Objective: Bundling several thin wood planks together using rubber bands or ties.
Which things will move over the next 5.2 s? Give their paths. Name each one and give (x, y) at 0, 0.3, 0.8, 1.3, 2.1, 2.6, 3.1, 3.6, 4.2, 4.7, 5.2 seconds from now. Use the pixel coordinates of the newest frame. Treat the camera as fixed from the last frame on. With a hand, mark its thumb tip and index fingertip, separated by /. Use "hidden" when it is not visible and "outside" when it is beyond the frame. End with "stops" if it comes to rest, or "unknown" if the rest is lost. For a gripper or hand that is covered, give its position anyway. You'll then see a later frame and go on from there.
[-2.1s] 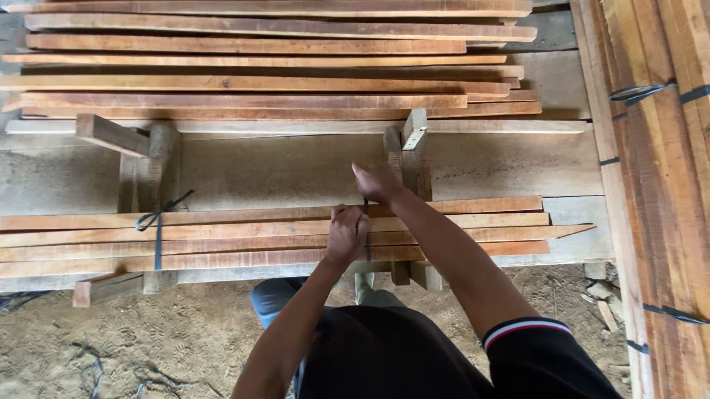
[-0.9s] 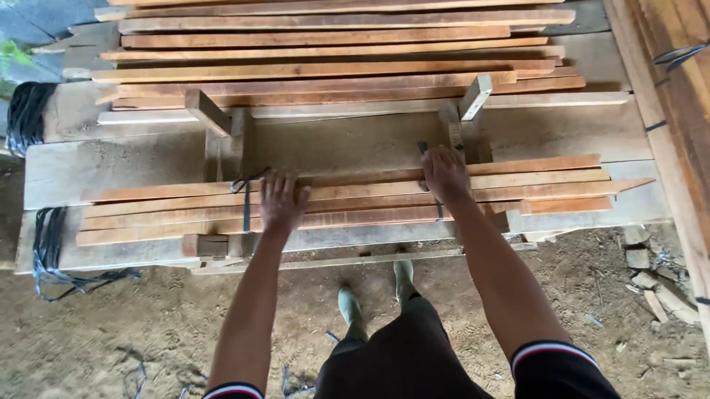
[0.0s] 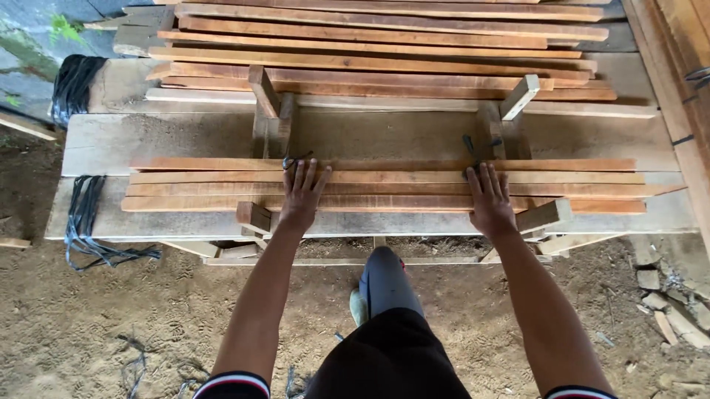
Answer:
tied bundle of thin wood planks: (386, 186) (389, 183) (392, 165) (384, 148) (386, 146) (384, 149) (380, 148) (393, 152) (420, 157) (435, 157) (425, 159)
left hand: (312, 209)/(329, 168) (314, 205)/(330, 165) (300, 196)/(327, 160) (306, 168)/(302, 134) (374, 155)/(356, 128) (362, 167)/(354, 140) (360, 164)/(350, 134) (358, 165)/(356, 134) (481, 178)/(478, 141) (490, 174)/(484, 144) (491, 173)/(486, 146)
right hand: (476, 213)/(470, 170) (481, 210)/(472, 165) (497, 199)/(469, 161) (473, 167)/(484, 131) (415, 145)/(420, 125) (423, 165)/(422, 139) (423, 161)/(427, 140) (415, 154)/(419, 132) (555, 172)/(551, 135) (539, 172)/(552, 142) (533, 170)/(552, 148)

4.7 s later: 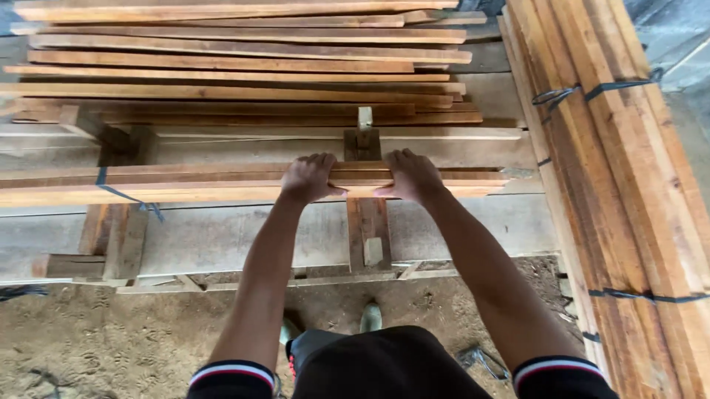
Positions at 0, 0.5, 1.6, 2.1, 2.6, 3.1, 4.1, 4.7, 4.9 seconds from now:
tied bundle of thin wood planks: (227, 184) (220, 186) (223, 179) (218, 178) (219, 178) (219, 174) (216, 180) (194, 184) (175, 175)
left hand: (339, 194)/(327, 164) (338, 193)/(327, 166) (216, 194)/(207, 162) (214, 189)/(207, 159) (214, 189)/(203, 157) (216, 188)/(205, 155) (183, 187)/(178, 153) (36, 192)/(17, 162) (36, 192)/(18, 154)
right hand: (376, 193)/(387, 161) (375, 189)/(391, 167) (281, 192)/(278, 153) (257, 188)/(255, 158) (254, 190)/(256, 159) (253, 187)/(256, 159) (232, 190)/(249, 164) (113, 193)/(132, 168) (105, 189)/(126, 167)

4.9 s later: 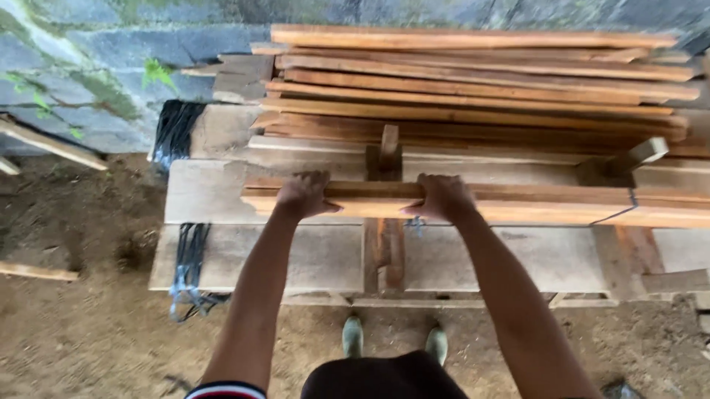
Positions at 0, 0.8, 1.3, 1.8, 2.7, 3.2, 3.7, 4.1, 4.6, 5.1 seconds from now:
left hand: (335, 213)/(325, 178) (338, 215)/(324, 182) (338, 218)/(325, 183) (334, 192)/(326, 183) (249, 184)/(261, 181) (243, 184)/(251, 186) (249, 169)/(254, 179) (316, 177)/(308, 178) (473, 209)/(451, 188) (466, 219)/(461, 188)
right hand: (408, 214)/(421, 193) (412, 218)/(427, 193) (411, 218)/(428, 194) (403, 212)/(421, 186) (335, 214)/(352, 184) (334, 214)/(353, 184) (343, 205)/(345, 175) (394, 210)/(389, 180) (524, 221)/(526, 185) (562, 221)/(575, 192)

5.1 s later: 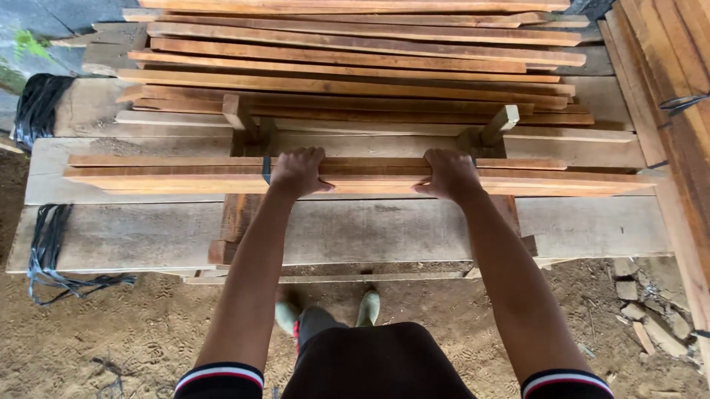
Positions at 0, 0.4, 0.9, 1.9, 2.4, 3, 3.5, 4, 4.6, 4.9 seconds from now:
tied bundle of thin wood planks: (361, 177) (363, 176) (365, 175) (365, 179) (366, 178) (367, 177) (370, 177) (369, 188) (373, 198) (370, 194)
left hand: (326, 191)/(318, 160) (325, 190)/(315, 161) (329, 189)/(315, 162) (329, 188)/(320, 160) (328, 187)/(319, 160) (331, 189)/(326, 140) (330, 190)/(322, 161) (332, 201)/(324, 173) (331, 211)/(331, 172) (331, 201)/(330, 168)

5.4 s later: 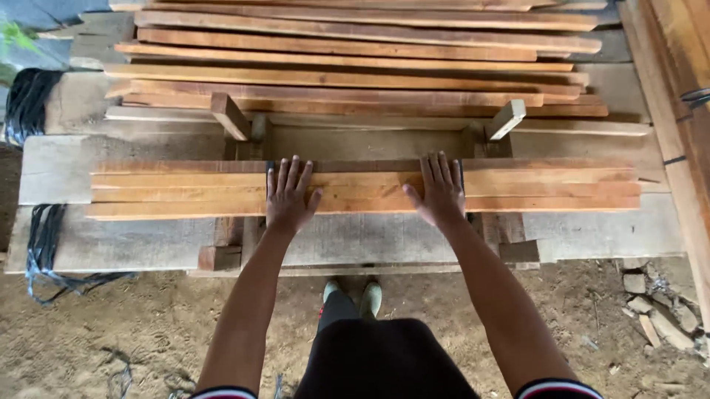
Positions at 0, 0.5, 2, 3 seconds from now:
tied bundle of thin wood planks: (364, 187) (367, 187) (351, 202) (351, 199)
left hand: (320, 193)/(310, 164) (320, 193)/(310, 164) (321, 161)/(311, 183) (325, 165)/(316, 177)
right hand: (404, 188)/(422, 159) (406, 189)/(424, 158) (386, 166)/(409, 187) (397, 170)/(410, 178)

